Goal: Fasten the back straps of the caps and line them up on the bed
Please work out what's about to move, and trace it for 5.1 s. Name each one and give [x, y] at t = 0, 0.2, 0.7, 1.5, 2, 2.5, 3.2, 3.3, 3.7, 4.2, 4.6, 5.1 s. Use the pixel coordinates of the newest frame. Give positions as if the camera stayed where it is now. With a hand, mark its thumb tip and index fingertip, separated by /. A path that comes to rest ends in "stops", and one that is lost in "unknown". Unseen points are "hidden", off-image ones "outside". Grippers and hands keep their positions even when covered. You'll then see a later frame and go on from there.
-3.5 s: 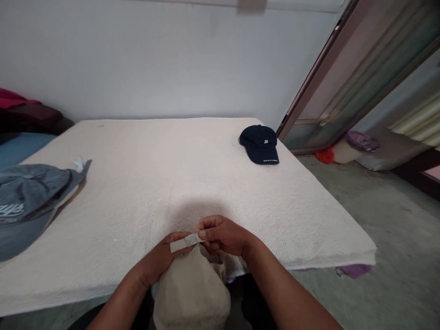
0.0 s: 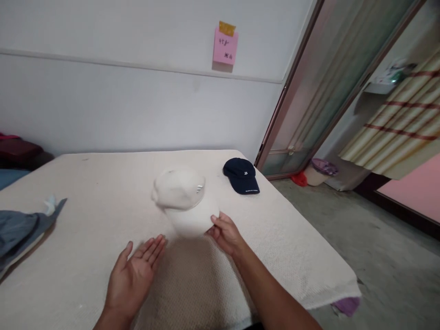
beige baseball cap: [184, 200] [203, 170] [212, 175] stops
grey cap with white lettering: [19, 234] [19, 234] [19, 234] [19, 234] [19, 234] [19, 234] [19, 234] [19, 234] outside outside [16, 247] [133, 235]
left hand: [138, 244]/[150, 236] [144, 243]/[153, 238] [151, 246]/[155, 241] [136, 252]/[140, 248] [121, 254]/[124, 251] [32, 302]/[18, 301] outside outside outside outside [46, 278]/[42, 286] [138, 261]/[136, 262]
right hand: [211, 216]/[207, 212] [219, 191]/[220, 191] [224, 184]/[221, 185] [224, 188]/[222, 188] [223, 192]/[223, 192] [195, 237]/[195, 236] [191, 237]/[193, 235] [192, 237]/[193, 234] [191, 237]/[193, 234] [192, 237]/[193, 235] [193, 235]/[192, 234] [176, 235]/[170, 245]

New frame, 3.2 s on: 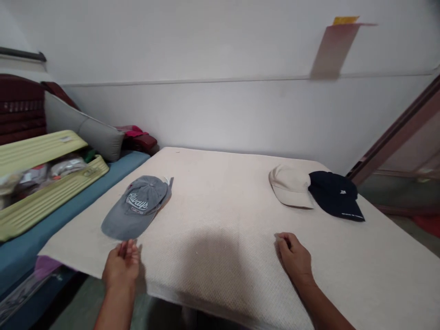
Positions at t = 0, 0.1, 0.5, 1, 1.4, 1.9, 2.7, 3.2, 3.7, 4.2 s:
grey cap with white lettering: [137, 205] [137, 205] [143, 201] [147, 196] [193, 201] [231, 219] [252, 264] [249, 296] [252, 301] [251, 302]
left hand: [126, 246]/[122, 246] [127, 245]/[125, 244] [138, 228]/[137, 229] [152, 216]/[150, 218] [201, 223]/[198, 227] [252, 238]/[247, 239] [236, 248]/[246, 251] [251, 282]/[254, 263] [247, 266]/[252, 261] [248, 254]/[249, 248]
right hand: [280, 238]/[278, 237] [280, 238]/[278, 237] [279, 239]/[278, 237] [280, 238]/[278, 237] [282, 237]/[279, 236] [271, 230]/[263, 237] [303, 248]/[287, 235] [298, 266]/[279, 259] [303, 269]/[296, 263] [291, 253]/[285, 259]

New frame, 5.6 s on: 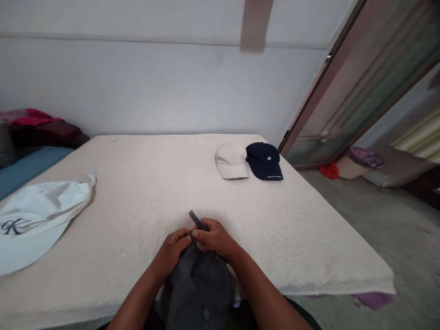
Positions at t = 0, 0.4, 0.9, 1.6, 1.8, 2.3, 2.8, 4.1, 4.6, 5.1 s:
left hand: [194, 236]/[200, 234] [197, 240]/[202, 241] [192, 236]/[197, 236] [189, 232]/[194, 237] [190, 234]/[195, 238] [191, 234]/[194, 234] [192, 236]/[194, 239] [197, 241]/[197, 247] [199, 242]/[201, 245] [196, 240]/[194, 243]
right hand: [193, 231]/[196, 234] [198, 236]/[199, 236] [202, 219]/[198, 228] [199, 227]/[198, 230] [198, 229]/[198, 232] [199, 234]/[201, 237] [197, 232]/[202, 240] [200, 238]/[203, 242] [200, 240]/[196, 238] [200, 245]/[196, 237]

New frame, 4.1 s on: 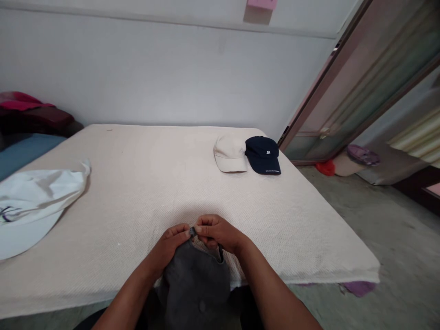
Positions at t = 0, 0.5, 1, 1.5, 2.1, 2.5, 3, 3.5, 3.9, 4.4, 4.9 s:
left hand: [193, 231]/[193, 237] [195, 233]/[197, 235] [192, 231]/[190, 233] [191, 230]/[189, 236] [188, 229]/[190, 232] [189, 226]/[188, 231] [188, 227]/[190, 231] [193, 240]/[194, 237] [193, 237]/[194, 240] [194, 244]/[195, 245] [193, 243]/[192, 244]
right hand: [196, 228]/[199, 233] [196, 230]/[192, 229] [196, 235]/[192, 228] [194, 235]/[191, 227] [194, 235]/[192, 228] [193, 235]/[191, 227] [195, 231]/[195, 230] [198, 223]/[199, 222] [199, 222]/[198, 218] stops

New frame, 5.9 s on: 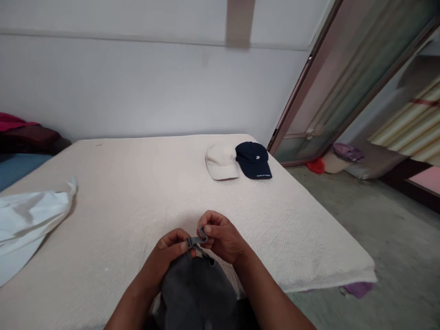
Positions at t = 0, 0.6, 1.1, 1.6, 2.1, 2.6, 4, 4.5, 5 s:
grey cap with white lettering: [199, 293] [202, 300] [200, 305] [200, 303] stops
left hand: [191, 241]/[189, 246] [197, 243]/[197, 248] [193, 246]/[191, 252] [194, 242]/[192, 249] [199, 241]/[197, 248] stops
right hand: [204, 228]/[205, 226] [206, 233]/[206, 229] [202, 234]/[203, 230] [198, 237]/[199, 233] [201, 239]/[200, 238] [205, 241]/[201, 239] [206, 241]/[202, 239] [207, 244]/[201, 242] [204, 241]/[203, 237]

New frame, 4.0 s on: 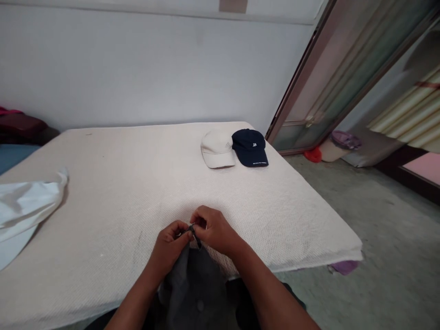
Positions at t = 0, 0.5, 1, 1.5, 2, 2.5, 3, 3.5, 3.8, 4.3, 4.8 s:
grey cap with white lettering: [194, 285] [194, 285] [194, 282] [196, 286] [200, 281] [202, 281] stops
left hand: [193, 230]/[192, 233] [194, 230]/[195, 232] [192, 229]/[191, 232] [191, 232]/[189, 237] [186, 220]/[183, 223] [192, 227]/[187, 228] [198, 228]/[195, 229] [199, 229]/[199, 232] stops
right hand: [200, 227]/[195, 225] [200, 230]/[194, 228] [197, 227]/[196, 223] [197, 225]/[198, 221] [204, 214]/[204, 211] [203, 220]/[204, 214] [202, 226]/[200, 225] [205, 226]/[200, 225] stops

